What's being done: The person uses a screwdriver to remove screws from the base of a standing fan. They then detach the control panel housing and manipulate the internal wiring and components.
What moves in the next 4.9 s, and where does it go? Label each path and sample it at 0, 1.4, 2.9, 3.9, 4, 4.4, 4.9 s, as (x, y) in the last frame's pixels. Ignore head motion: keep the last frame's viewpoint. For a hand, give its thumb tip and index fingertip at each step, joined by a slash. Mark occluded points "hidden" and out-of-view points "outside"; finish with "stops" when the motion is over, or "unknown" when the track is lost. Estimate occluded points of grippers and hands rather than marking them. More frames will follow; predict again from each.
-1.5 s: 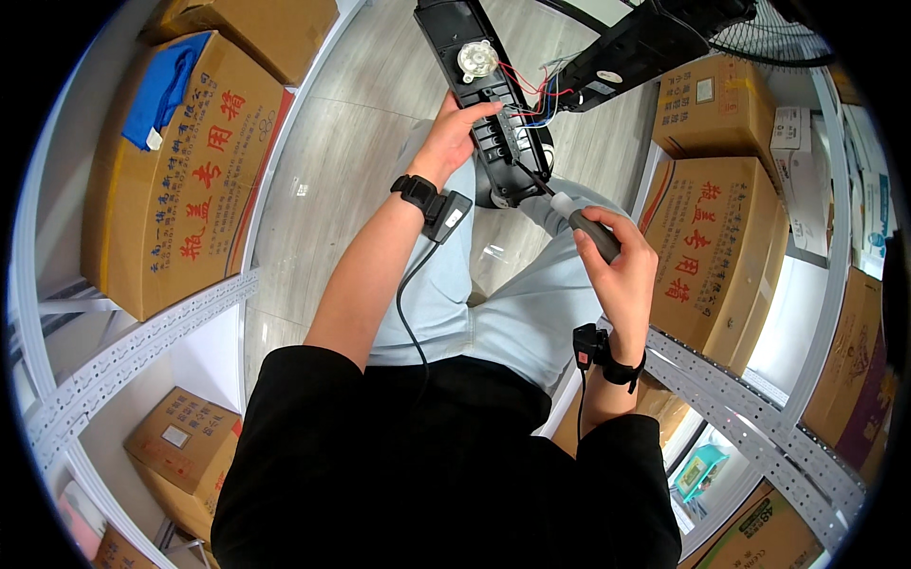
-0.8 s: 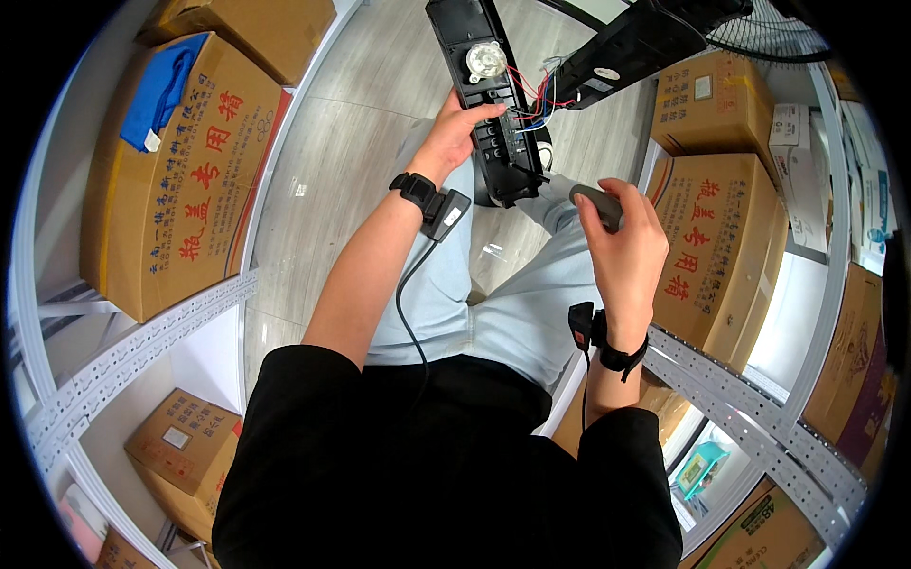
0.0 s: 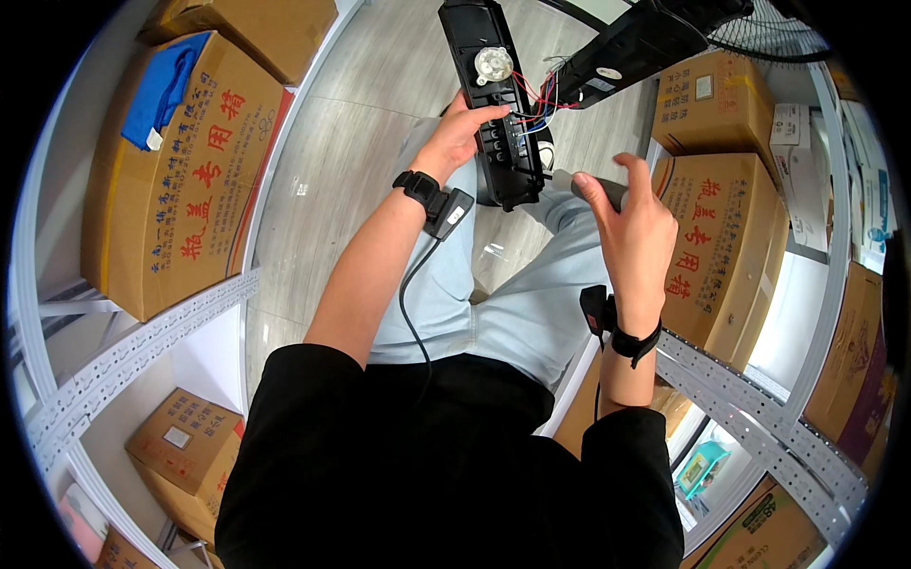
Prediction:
gray-handled screwdriver: (581, 185) (584, 186) (576, 193) (590, 187) (593, 190) (591, 189) (607, 191)
right hand: (601, 191)/(619, 177) (591, 187)/(618, 167) (578, 189)/(610, 173) (595, 195)/(618, 176) (604, 197)/(623, 179) (595, 194)/(626, 173) (622, 206)/(648, 188)

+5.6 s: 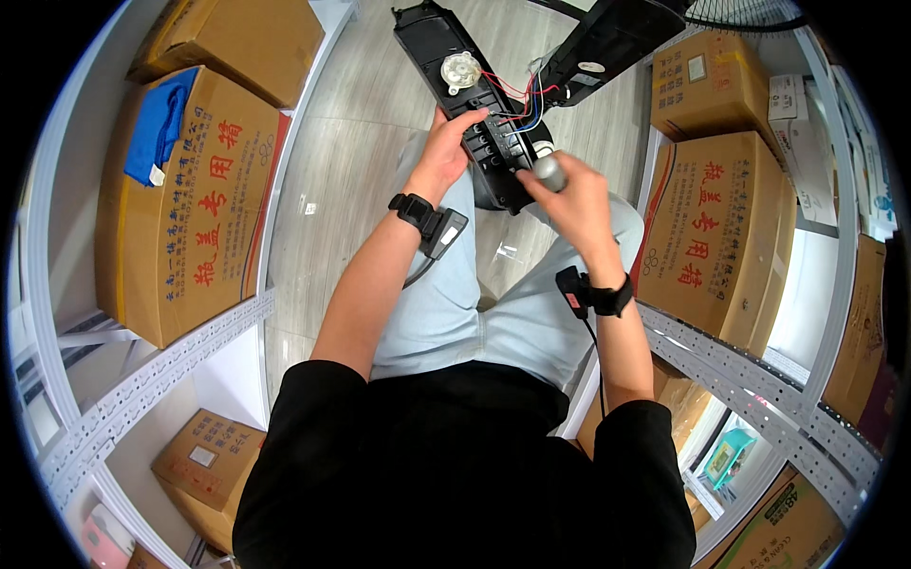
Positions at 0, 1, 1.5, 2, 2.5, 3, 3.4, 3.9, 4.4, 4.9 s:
gray-handled screwdriver: (549, 174) (526, 168) (499, 27) (623, 126) (511, 170) (516, 165) (590, 149) (562, 154) (539, 149) (577, 138)
black push-button switch block with wires: (495, 141) (494, 139) (506, 142) (496, 150) (488, 144) (493, 135) (540, 128) (533, 145) (523, 143) (510, 69)
left hand: (485, 110)/(474, 90) (488, 113)/(475, 90) (498, 124)/(489, 98) (494, 119)/(484, 97) (485, 116)/(476, 93) (473, 100)/(474, 88) (457, 97)/(459, 90) (423, 86)/(462, 90) stops
right hand: (530, 176)/(547, 172) (515, 174)/(524, 160) (480, 41)/(490, 34) (607, 84)/(607, 89) (501, 172)/(515, 152) (513, 169)/(522, 148) (575, 150)/(584, 134) (553, 155)/(561, 143) (534, 155)/(539, 141) (552, 133)/(566, 134)

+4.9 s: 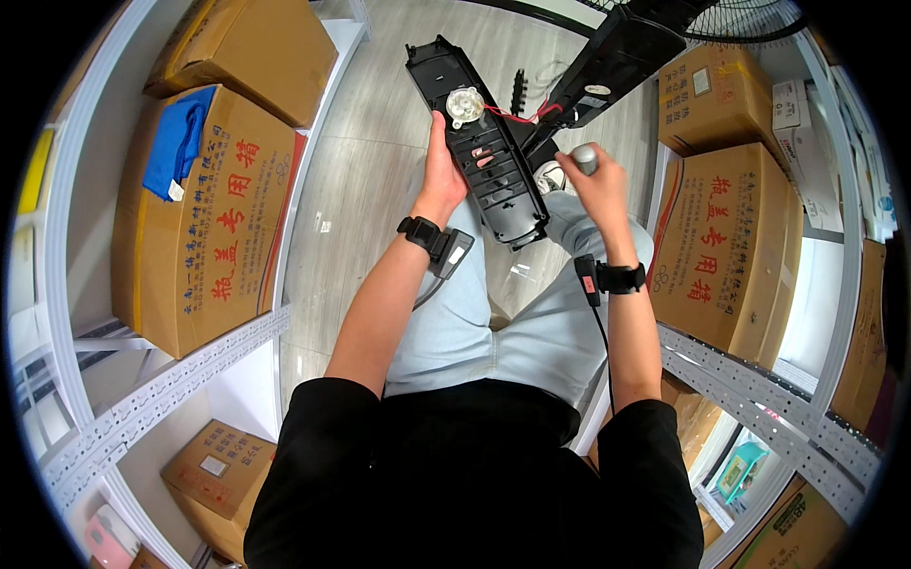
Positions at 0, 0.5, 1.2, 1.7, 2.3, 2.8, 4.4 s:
gray-handled screwdriver: (585, 161) (606, 165) (552, 150) (547, 137) (532, 127) (539, 118) (548, 120)
black control panel housing: (478, 142) (483, 141) (488, 143) (491, 144) stops
left hand: (432, 112)/(476, 112) (445, 110)/(485, 113) (460, 113)/(486, 112) (465, 116)/(483, 114) (468, 115)/(490, 118) stops
right hand: (561, 156)/(575, 157) (610, 167)/(624, 156) (555, 156)/(573, 142) (547, 138)/(586, 124) (534, 131)/(553, 106) (547, 127)/(554, 95) (556, 117)/(574, 92)

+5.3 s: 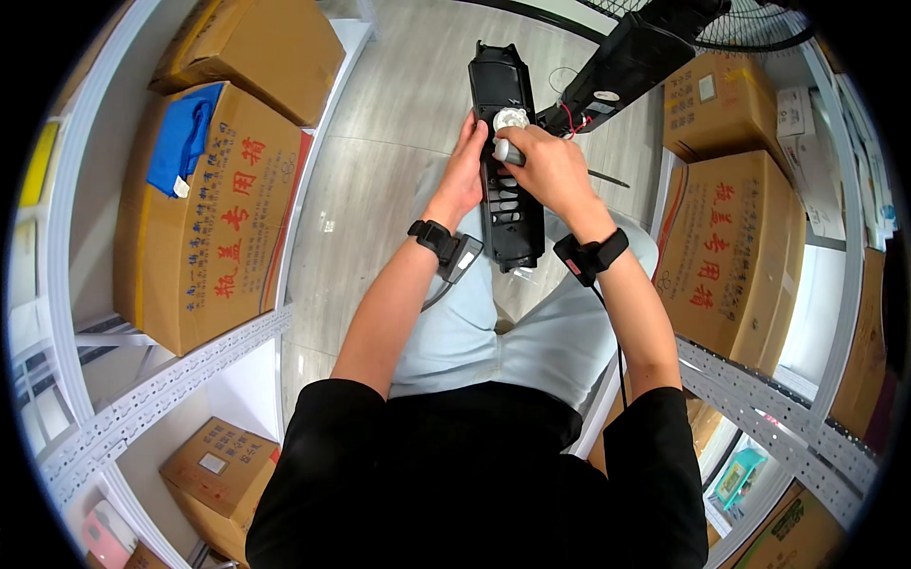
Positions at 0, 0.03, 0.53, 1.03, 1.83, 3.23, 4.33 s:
gray-handled screwdriver: (510, 152) (508, 151) (508, 151) (513, 150) (550, 104) (604, 117) (588, 126)
left hand: (481, 121)/(484, 104) (481, 121)/(485, 105) (492, 127)/(495, 111) (495, 129)/(498, 112) (498, 130)/(499, 113) (499, 132)/(503, 125) (500, 133)/(498, 124)
right hand: (513, 164)/(511, 141) (512, 164)/(510, 142) (516, 159)/(516, 142) (517, 158)/(520, 141) (533, 112)/(543, 102) (606, 97)/(623, 104) (571, 116)/(598, 112)

